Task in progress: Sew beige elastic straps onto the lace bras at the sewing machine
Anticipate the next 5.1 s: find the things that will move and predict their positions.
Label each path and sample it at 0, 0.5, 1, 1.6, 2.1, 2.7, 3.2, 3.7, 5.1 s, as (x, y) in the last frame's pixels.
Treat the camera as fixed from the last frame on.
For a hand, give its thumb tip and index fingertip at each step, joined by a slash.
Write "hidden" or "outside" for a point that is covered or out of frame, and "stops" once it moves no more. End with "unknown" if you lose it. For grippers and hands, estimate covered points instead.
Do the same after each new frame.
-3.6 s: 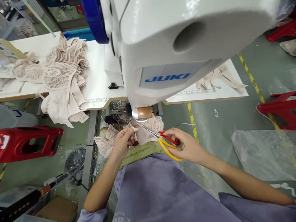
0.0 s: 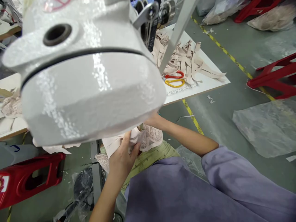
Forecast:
beige lace bra half: (127, 139) (127, 138) (129, 137) (136, 135) (144, 135) (142, 134) (175, 146) (164, 147) (159, 140)
left hand: (136, 143)/(127, 127) (136, 143)/(127, 126) (135, 143)/(127, 127) (134, 144)/(123, 129) (139, 143)/(129, 127) (144, 149)/(120, 133) (159, 171)/(159, 157) (155, 156)/(159, 161) (131, 146)/(127, 139)

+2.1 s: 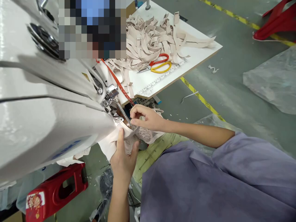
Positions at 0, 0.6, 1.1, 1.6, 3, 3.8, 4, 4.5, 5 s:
beige lace bra half: (127, 137) (124, 137) (154, 142) (146, 144) (157, 132) (138, 131) (136, 139) (149, 127) (149, 127)
beige lace bra half: (113, 164) (113, 164) (113, 164) (113, 164) (113, 164) (119, 162) (118, 165) (202, 211) (161, 149)
left hand: (134, 141)/(120, 129) (141, 145)/(114, 137) (158, 165)/(154, 151) (150, 152)/(153, 156) (135, 143)/(130, 138) (118, 162)/(120, 164) (121, 168)/(125, 173) (156, 151)/(158, 150) (146, 137)/(148, 145)
right hand: (131, 121)/(134, 119) (131, 136)/(133, 128) (154, 135)/(156, 138) (158, 148)/(160, 149) (185, 102)/(184, 103) (151, 133)/(142, 125) (146, 149)/(136, 134) (182, 189)/(187, 178) (145, 50)/(146, 54)

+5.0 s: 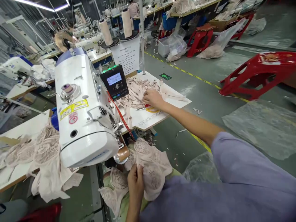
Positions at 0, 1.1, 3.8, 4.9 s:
beige lace bra half: hidden (120, 152) (117, 162) (116, 171)
beige elastic strap: (144, 101) (129, 144) hidden hidden
left hand: (141, 164)/(144, 173) (123, 159)/(123, 154) (124, 162)/(124, 154) (121, 158)/(124, 154)
right hand: (143, 99)/(144, 100) (126, 143)/(129, 143) (121, 139)/(121, 140) unknown

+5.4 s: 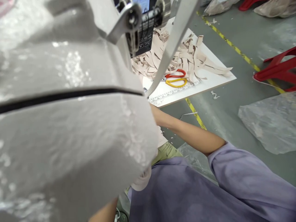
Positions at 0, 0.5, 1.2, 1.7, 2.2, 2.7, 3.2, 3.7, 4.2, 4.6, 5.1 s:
beige lace bra half: (142, 179) (144, 169) (143, 175) (142, 166) (141, 160) (141, 156) (139, 150) (140, 151) (139, 146) (145, 137) (146, 136)
beige elastic strap: hidden hidden hidden hidden hidden (134, 123) (127, 123) (129, 124) (129, 130) hidden hidden
left hand: (129, 138)/(132, 133) (135, 144)/(138, 136) (130, 138)/(132, 132) (130, 138)/(132, 132) (132, 140)/(134, 132) (131, 138)/(132, 133) (128, 143)/(129, 136) (131, 144)/(133, 138) (130, 145)/(123, 136) (146, 144)/(139, 131) (143, 143)/(138, 129)
right hand: (130, 115)/(133, 116) (130, 116)/(134, 116) (131, 115)/(134, 116) (129, 115)/(132, 114) (130, 115)/(134, 114) (131, 115)/(133, 113) (126, 115)/(128, 114) (129, 113)/(128, 113) (131, 114)/(132, 114) (130, 115)/(133, 113) (130, 112)/(128, 111)

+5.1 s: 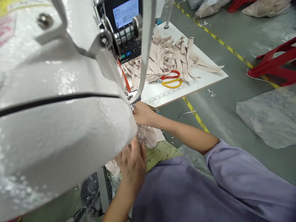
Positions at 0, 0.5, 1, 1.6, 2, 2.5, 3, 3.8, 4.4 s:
beige lace bra half: (143, 137) (140, 136) (132, 143) (132, 149) (134, 150) (189, 174) (149, 148) (152, 162) (146, 171)
beige elastic strap: hidden hidden hidden hidden (123, 135) (153, 120) (184, 117) (151, 158) (141, 160)
left hand: (141, 143)/(135, 130) (141, 143)/(134, 130) (111, 142)/(113, 135) (117, 145)/(119, 156) (122, 148)/(125, 151) (164, 163)/(169, 165) (116, 152)/(115, 150) (145, 160)/(144, 163) (139, 165)/(140, 164)
right hand: (127, 114)/(125, 113) (127, 115)/(125, 113) (125, 115)/(124, 114) (126, 116)/(125, 115) (126, 116)/(128, 116) (153, 125)/(159, 124) (210, 94)/(213, 99) (148, 163)/(146, 160) (148, 173)/(146, 173)

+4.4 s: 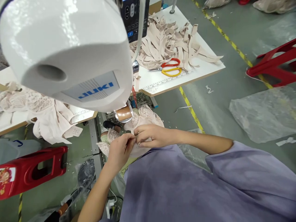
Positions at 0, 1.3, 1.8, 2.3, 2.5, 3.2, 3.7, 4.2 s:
beige lace bra half: (139, 144) (142, 139) (141, 137) (141, 138) (140, 138) (131, 126) stops
beige elastic strap: (135, 136) (139, 130) (141, 125) (140, 127) (140, 127) (125, 112) (124, 114) (130, 110)
left hand: (132, 139)/(134, 139) (131, 131)/(134, 129) (132, 133)/(135, 131) (134, 131)/(134, 125) (133, 130)/(132, 132) (116, 125)/(123, 115) (118, 125)/(121, 116) (118, 122)/(123, 114)
right hand: (140, 145)/(139, 146) (137, 132)/(134, 135) (137, 127)/(138, 131) (139, 130)/(140, 136) (138, 130)/(136, 132) (127, 112)/(135, 114) (128, 115)/(123, 112) (132, 118)/(129, 105)

